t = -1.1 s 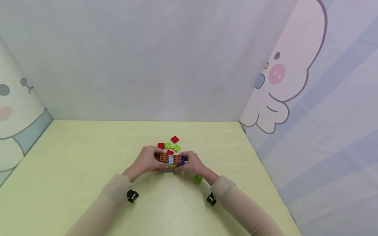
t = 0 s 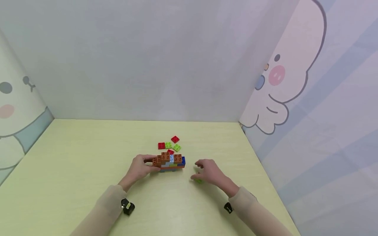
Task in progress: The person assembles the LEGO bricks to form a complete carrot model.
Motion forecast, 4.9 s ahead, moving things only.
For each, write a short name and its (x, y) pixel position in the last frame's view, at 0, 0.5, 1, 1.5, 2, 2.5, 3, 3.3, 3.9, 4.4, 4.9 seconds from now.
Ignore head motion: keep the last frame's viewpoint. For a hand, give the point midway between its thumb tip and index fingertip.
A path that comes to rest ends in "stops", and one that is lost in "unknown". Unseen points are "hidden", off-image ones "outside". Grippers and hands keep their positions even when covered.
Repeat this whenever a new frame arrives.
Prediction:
lime green square brick: (198, 180) (193, 171) (186, 156) (177, 154) (175, 155) stops
right hand: (192, 173) (192, 173) (184, 158) (175, 157) (173, 158) (173, 158) (172, 159) (173, 160) (173, 162) (175, 163) (183, 163)

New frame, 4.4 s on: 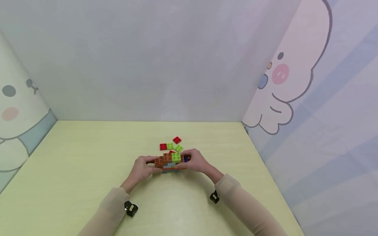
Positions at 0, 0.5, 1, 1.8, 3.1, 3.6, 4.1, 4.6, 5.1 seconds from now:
red square plate: (171, 152) (171, 152) (171, 152) (171, 152) (183, 147) (182, 153) (181, 156) stops
right hand: (176, 164) (184, 165) (186, 150) (177, 154) (182, 149) (180, 156) (179, 158) stops

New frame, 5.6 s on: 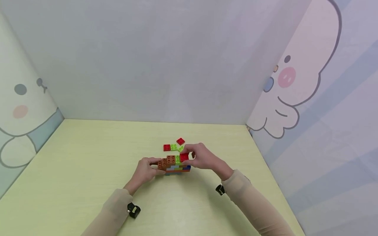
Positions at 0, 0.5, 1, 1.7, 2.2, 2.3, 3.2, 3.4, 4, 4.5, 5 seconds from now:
red square plate: (167, 147) (167, 147) (167, 147) (167, 147) (167, 147) (167, 147) (167, 147) (167, 147) (162, 145) (161, 149) (165, 156)
left hand: (163, 168) (163, 168) (164, 168) (163, 168) (163, 169) (162, 169) (166, 147) (167, 149) (163, 149) (162, 151) (166, 159)

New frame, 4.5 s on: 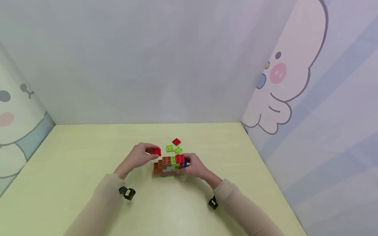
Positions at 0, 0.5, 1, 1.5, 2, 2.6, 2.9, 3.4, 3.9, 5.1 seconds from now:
red square plate: (157, 151) (160, 159) stops
left hand: (157, 154) (162, 162) (163, 163) (164, 163) (164, 164) (164, 164) (165, 165) (164, 169) stops
right hand: (175, 168) (175, 168) (175, 168) (175, 167) (175, 168) (174, 168) (174, 168) (174, 168) (183, 168) (178, 144)

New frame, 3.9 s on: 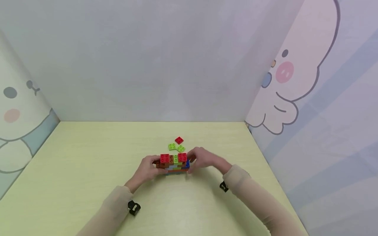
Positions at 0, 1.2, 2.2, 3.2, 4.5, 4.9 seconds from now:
red square plate: (179, 140) (181, 140) (180, 142) (173, 157) stops
right hand: (185, 167) (181, 142) (178, 145) (172, 160) (172, 162) (173, 163)

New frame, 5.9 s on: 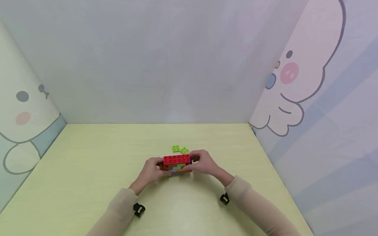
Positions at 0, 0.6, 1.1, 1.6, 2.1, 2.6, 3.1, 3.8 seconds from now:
lime green square plate: (184, 151) (184, 151) (186, 152) (194, 149) (193, 151) (189, 156) stops
right hand: (183, 166) (190, 153) (187, 154) (193, 151) (192, 153) (187, 159) stops

